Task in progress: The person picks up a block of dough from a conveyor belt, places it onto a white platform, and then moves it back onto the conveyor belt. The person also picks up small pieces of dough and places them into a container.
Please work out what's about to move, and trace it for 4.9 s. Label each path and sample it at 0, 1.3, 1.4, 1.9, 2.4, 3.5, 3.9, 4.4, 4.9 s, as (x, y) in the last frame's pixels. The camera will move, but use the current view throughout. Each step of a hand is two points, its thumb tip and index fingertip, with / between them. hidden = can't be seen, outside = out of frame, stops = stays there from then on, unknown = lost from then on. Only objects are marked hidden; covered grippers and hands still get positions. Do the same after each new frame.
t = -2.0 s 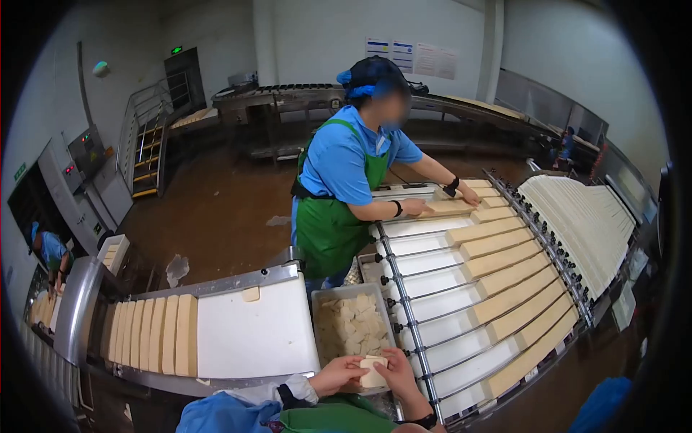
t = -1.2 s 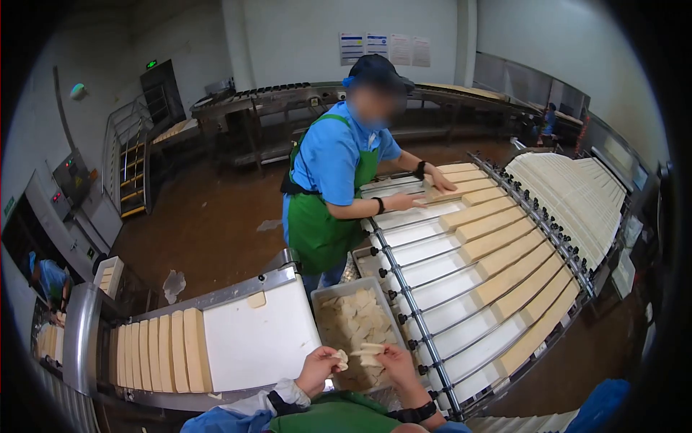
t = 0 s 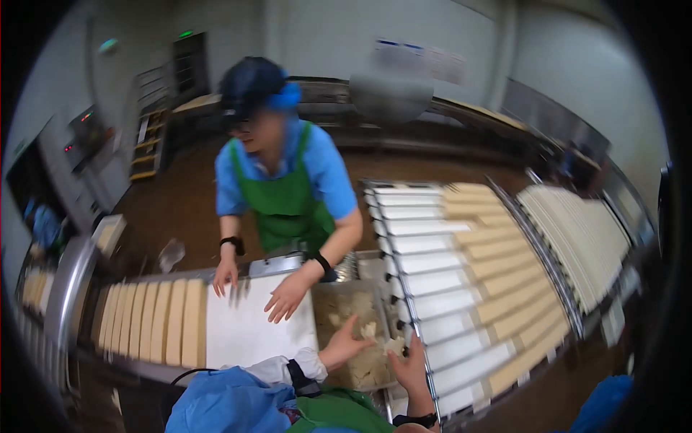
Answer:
long dough block: (175, 322) (150, 310) (151, 310) (161, 314) (212, 312) (438, 295) (453, 293) (462, 295) (470, 294)
left hand: (372, 340)/(355, 315) (190, 361)/(175, 356) (191, 360)/(177, 355) (196, 361)/(178, 352) (214, 362)/(203, 337) (417, 315)/(413, 290) (423, 307)/(419, 293) (421, 308)/(418, 310) (323, 338)/(319, 327)
right hand: (390, 353)/(409, 333) (180, 304)/(182, 286) (177, 298)/(181, 280) (183, 297)/(188, 284) (249, 325)/(269, 303) (452, 293)/(472, 279) (428, 311)/(438, 296) (424, 305)/(438, 290) (422, 309)/(441, 284)

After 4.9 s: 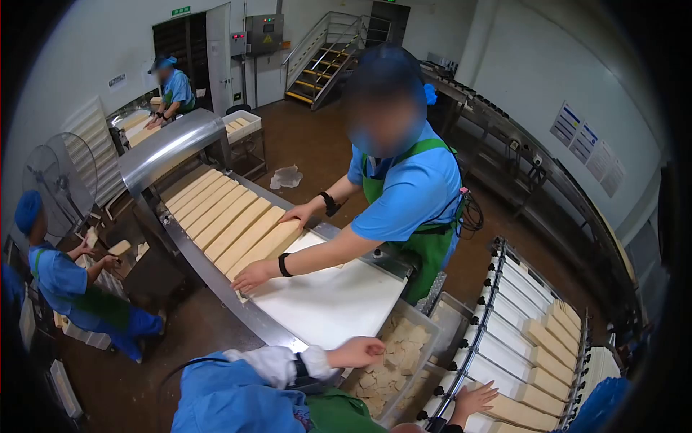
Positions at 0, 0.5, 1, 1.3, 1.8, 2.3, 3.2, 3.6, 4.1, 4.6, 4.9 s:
long dough block: (249, 239) (249, 239) (260, 252) (262, 257) (278, 270) (297, 308) outside outside outside hidden hidden
left hand: (382, 360)/(385, 348) (257, 304)/(256, 295) (232, 278)/(224, 263) (234, 274)/(228, 260) (244, 281)/(243, 263) (267, 303)/(273, 283) outside/(439, 426) outside/(446, 423) (435, 409)/(447, 391) (332, 340)/(325, 325) (264, 310)/(253, 297)
right hand: (464, 391)/(494, 382) (338, 303)/(343, 282) (264, 227)/(275, 212) (265, 226)/(278, 214) (296, 238)/(313, 234) (320, 315)/(335, 302) outside outside (440, 427)/(461, 422) (416, 364)/(433, 343) (320, 290)/(327, 270)

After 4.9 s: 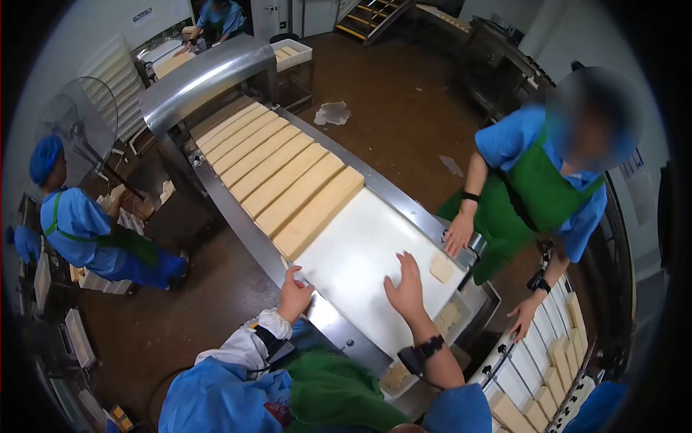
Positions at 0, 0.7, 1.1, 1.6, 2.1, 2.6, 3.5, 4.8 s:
long dough block: (318, 213) (311, 220) (337, 234) (364, 276) outside outside outside hidden
long dough block: (283, 180) (283, 180) (283, 180) (283, 180) (283, 180) (283, 180) (283, 180) (319, 239)
left hand: (314, 287)/(301, 269) (296, 256)/(284, 234) (309, 261)/(309, 235) (328, 287)/(331, 256) outside/(431, 418) outside (455, 423)/(460, 410) (289, 252)/(279, 230)
right hand: (387, 278)/(399, 255) (332, 182)/(348, 172) (374, 211)/(396, 210) (393, 289)/(405, 277) outside outside outside (329, 182)/(344, 171)

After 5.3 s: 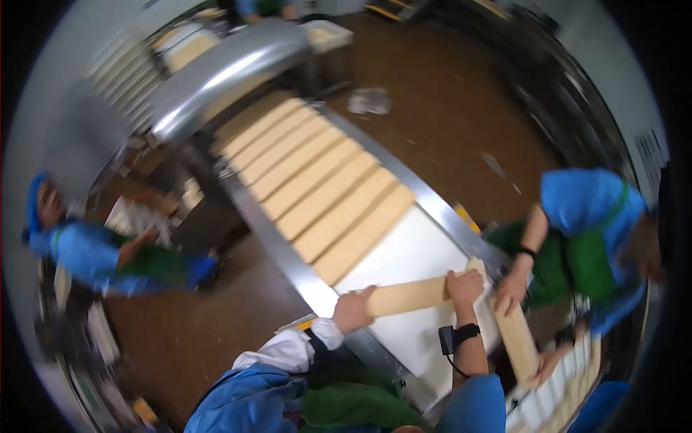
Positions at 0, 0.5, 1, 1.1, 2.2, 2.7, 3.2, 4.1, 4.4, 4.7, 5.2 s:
long dough block: (409, 297) (401, 301) (511, 383) (514, 384) hidden hidden hidden hidden hidden hidden hidden
small dough scrap: hidden hidden hidden hidden (499, 409) (441, 416) (432, 405) (484, 400) hidden hidden hidden
left hand: (372, 319)/(374, 286) (405, 335)/(413, 311) (519, 405)/(538, 390) (522, 407)/(540, 391) (499, 408)/(503, 400) (438, 413)/(439, 404) (431, 412)/(428, 405) (482, 411)/(493, 387) (396, 388)/(386, 368) (154, 397)/(131, 394) (331, 342)/(313, 313)
right hand: (450, 273)/(472, 274) (468, 348)/(475, 336) (530, 418)/(545, 408) (535, 416)/(543, 410) (486, 421)/(501, 409) (410, 415)/(407, 403) (423, 409)/(426, 401) (480, 406)/(494, 395) (459, 388)/(472, 372) (435, 366)/(443, 345) (420, 262)/(443, 241)

